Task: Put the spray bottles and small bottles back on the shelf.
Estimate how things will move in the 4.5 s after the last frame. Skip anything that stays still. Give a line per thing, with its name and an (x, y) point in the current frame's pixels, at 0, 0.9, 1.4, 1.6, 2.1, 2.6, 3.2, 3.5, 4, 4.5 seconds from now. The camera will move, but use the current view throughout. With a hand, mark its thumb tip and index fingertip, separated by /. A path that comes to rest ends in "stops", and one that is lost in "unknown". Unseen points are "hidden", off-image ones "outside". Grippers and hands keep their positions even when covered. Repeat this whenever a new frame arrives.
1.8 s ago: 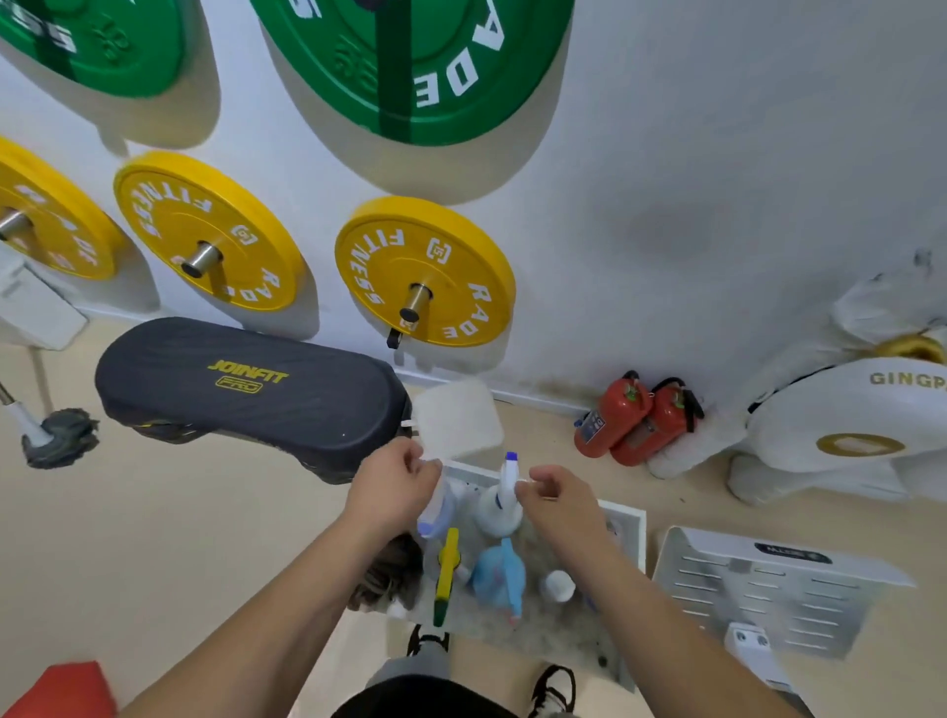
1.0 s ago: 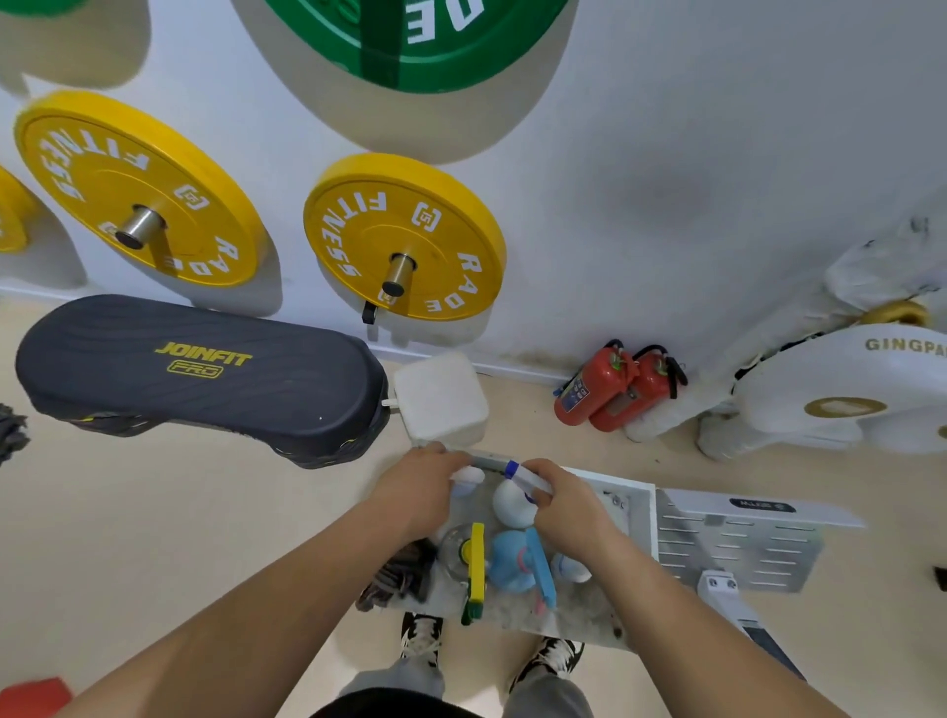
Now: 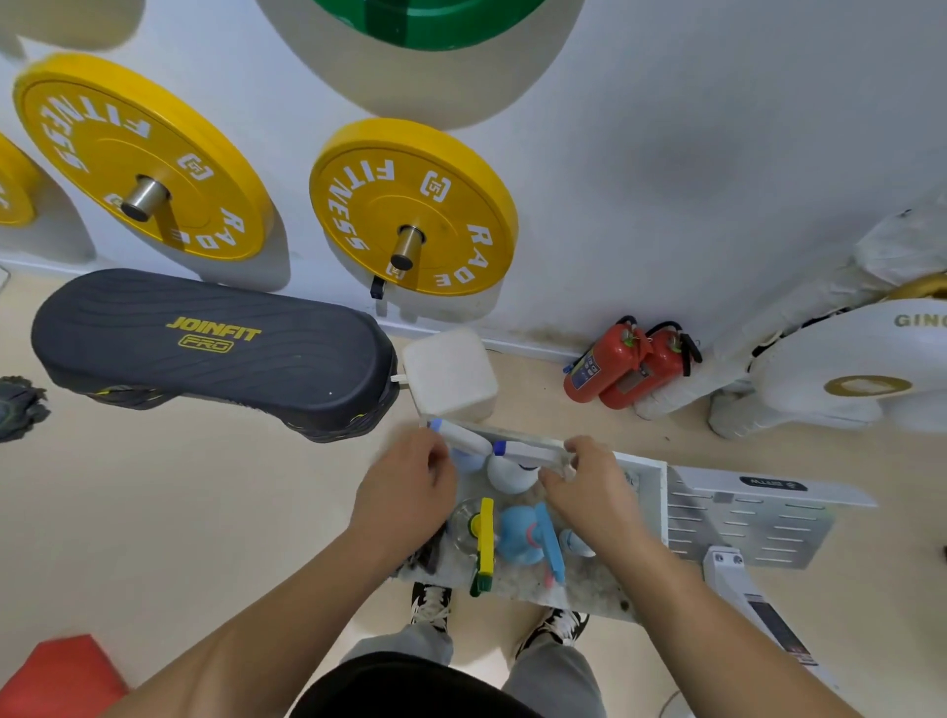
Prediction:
clear spray bottle with yellow trigger: (475, 531) (465, 510) (456, 496) (454, 500) (466, 497) (472, 502) (508, 503) stops
blue spray bottle with pink nozzle: (525, 534) (528, 525) (501, 524) (499, 525) (497, 528) (499, 528) (523, 527) (536, 527) stops
small white bottle: hidden (594, 504) (594, 504) (594, 504) (594, 504) (594, 504) (594, 504) (615, 489) (605, 482) (617, 480)
small white bottle: hidden (619, 525) (619, 525) (619, 525) (619, 525) (619, 525) (635, 532) (636, 525) (637, 523) (638, 507)
left hand: (447, 459)/(445, 461) (439, 504)/(480, 497) (444, 490)/(465, 483) (442, 490)/(464, 488) (465, 488)/(479, 462) (464, 500)/(465, 497) (589, 506)/(592, 500) (605, 520)/(613, 499) (620, 450)/(608, 444) (633, 432)/(602, 454)
right hand: (546, 466)/(565, 440) (530, 546)/(529, 534) (511, 508)/(511, 496) (501, 510)/(501, 497) (503, 518)/(504, 502) (511, 516)/(511, 501) (637, 533)/(625, 512) (652, 533)/(633, 511) (642, 518)/(633, 506) (657, 493)/(643, 495)

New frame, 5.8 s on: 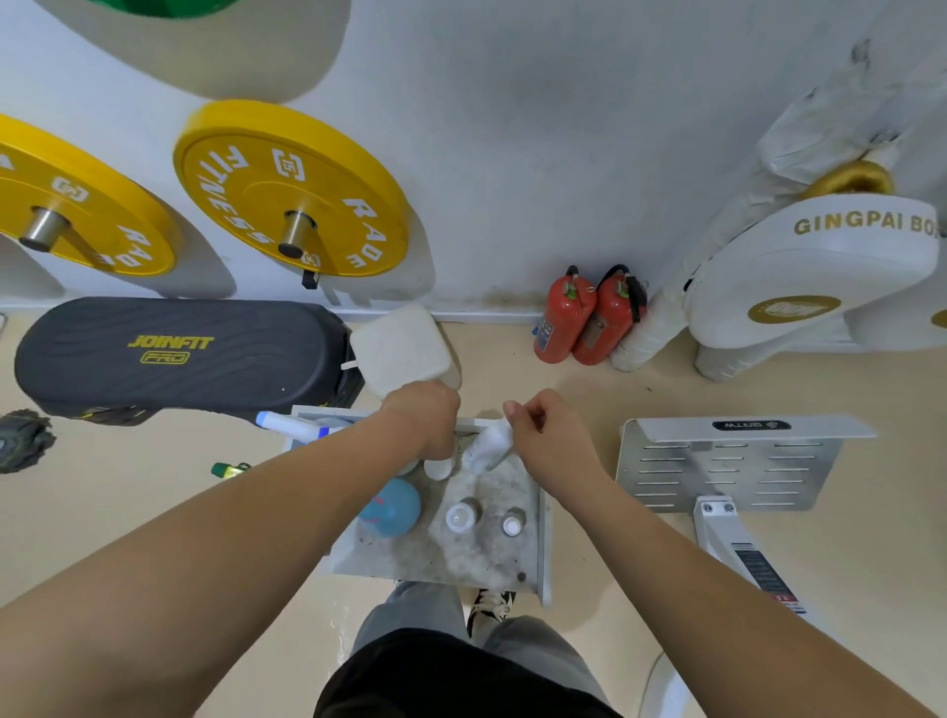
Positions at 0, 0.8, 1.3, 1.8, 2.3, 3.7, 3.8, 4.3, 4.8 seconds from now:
small white bottle: (488, 447) (467, 452) (470, 454) (465, 450) (463, 455) stops
small white bottle: (463, 517) (463, 517) (463, 517) (463, 517) (463, 517) (453, 533) (449, 532) (441, 524) (441, 529)
small clear bottle with purple label: (512, 523) (512, 523) (512, 523) (512, 523) (512, 523) (494, 526) (495, 528) (502, 535) (490, 533)
left hand: (439, 437)/(446, 416) (411, 461)/(442, 444) (386, 495)/(412, 503) (433, 527)/(448, 500) (447, 524)/(465, 501) (442, 503)/(433, 512) (439, 528)/(431, 523) (424, 539)/(424, 522) (444, 508)/(447, 488)
right hand: (512, 400)/(527, 427) (485, 421)/(484, 418) (477, 437)/(471, 435) (460, 460)/(456, 436) (467, 451)/(467, 460) (512, 494)/(508, 504) (519, 498)/(510, 503) (526, 507)/(515, 504) (524, 502)/(504, 493)

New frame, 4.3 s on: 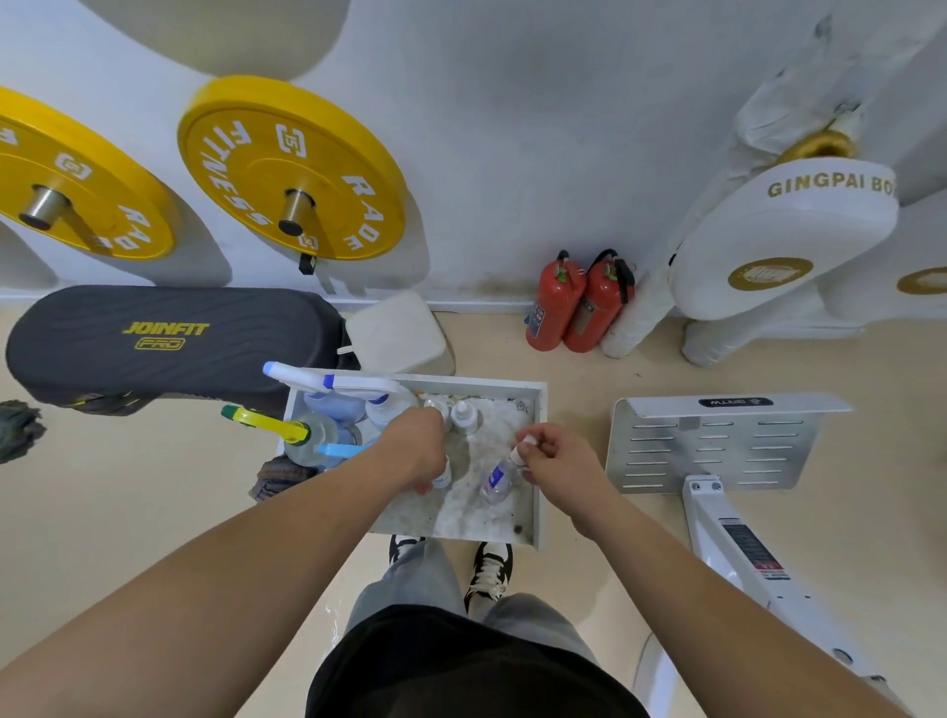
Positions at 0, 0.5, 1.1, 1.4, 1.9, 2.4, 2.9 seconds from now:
small clear bottle with purple label: (500, 477) (489, 471) (481, 461) (471, 466) (469, 472) (462, 473) (457, 477)
left hand: (425, 481)/(426, 462) (445, 447)/(448, 432) (440, 449)/(445, 435) (387, 439)/(394, 432) (379, 449)/(390, 438) (375, 449)/(387, 444) (372, 476)/(389, 466)
right hand: (523, 447)/(513, 443) (521, 439)/(502, 430) (495, 425)/(492, 422) (474, 452)/(464, 445) (466, 475)/(459, 458) (453, 479)/(453, 459) (458, 480)/(467, 450)

